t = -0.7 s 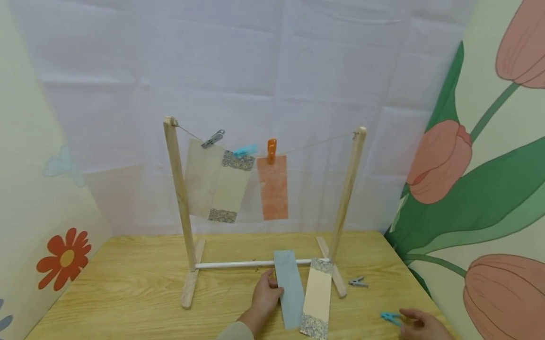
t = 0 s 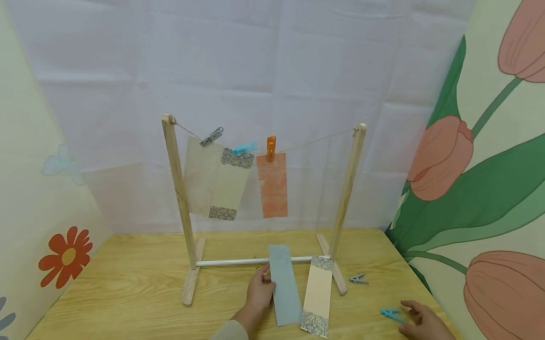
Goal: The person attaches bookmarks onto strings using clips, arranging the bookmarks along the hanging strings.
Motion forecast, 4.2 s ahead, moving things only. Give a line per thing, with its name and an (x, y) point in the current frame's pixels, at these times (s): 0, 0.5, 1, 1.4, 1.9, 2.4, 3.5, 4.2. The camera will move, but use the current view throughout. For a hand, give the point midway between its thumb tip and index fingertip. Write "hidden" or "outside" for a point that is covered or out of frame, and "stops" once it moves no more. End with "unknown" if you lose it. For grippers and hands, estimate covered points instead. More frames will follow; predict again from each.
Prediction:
light blue bookmark: (284, 284) (277, 280) (274, 278) (276, 275) (283, 267) (288, 251) (297, 196) (301, 190)
turquoise clip: (393, 314) (393, 314) (391, 310) (388, 294) (373, 247) (357, 212) (324, 148) (306, 137)
left hand: (263, 275) (255, 271) (253, 268) (254, 265) (262, 257) (266, 241) (274, 190) (277, 184)
right hand: (390, 314) (386, 315) (384, 311) (379, 285) (367, 241) (351, 204) (322, 143) (303, 128)

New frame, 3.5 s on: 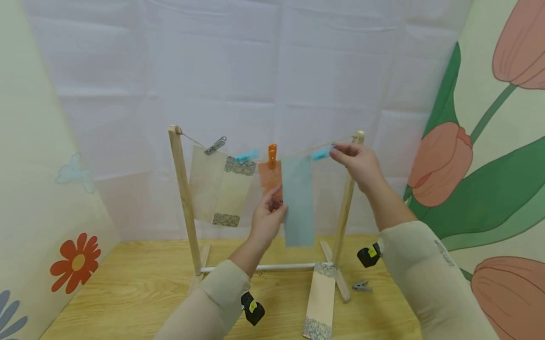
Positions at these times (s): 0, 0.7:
turquoise clip: (323, 154) (305, 144)
right hand: (322, 149) (303, 135)

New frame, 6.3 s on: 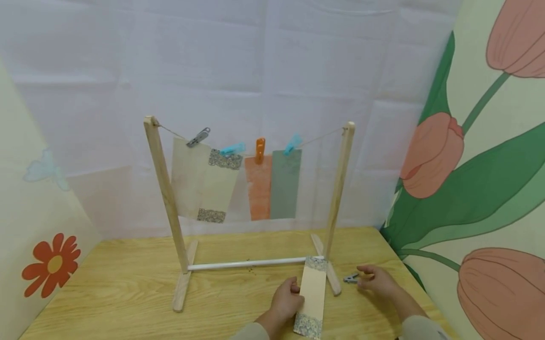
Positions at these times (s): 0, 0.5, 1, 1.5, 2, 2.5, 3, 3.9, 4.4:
cream bookmark with patterned ends: (312, 297) (312, 297) (309, 296) (306, 292) (304, 277) (308, 250) (311, 222) (315, 188) (317, 185)
gray clip: (353, 279) (353, 279) (354, 279) (355, 275) (360, 263) (363, 234) (364, 187) (340, 137) (329, 130)
left hand: (289, 289) (291, 290) (289, 289) (286, 286) (284, 273) (287, 247) (289, 221) (292, 191) (293, 188)
right hand: (349, 276) (345, 278) (347, 278) (347, 276) (352, 258) (358, 229) (362, 182) (337, 130) (325, 122)

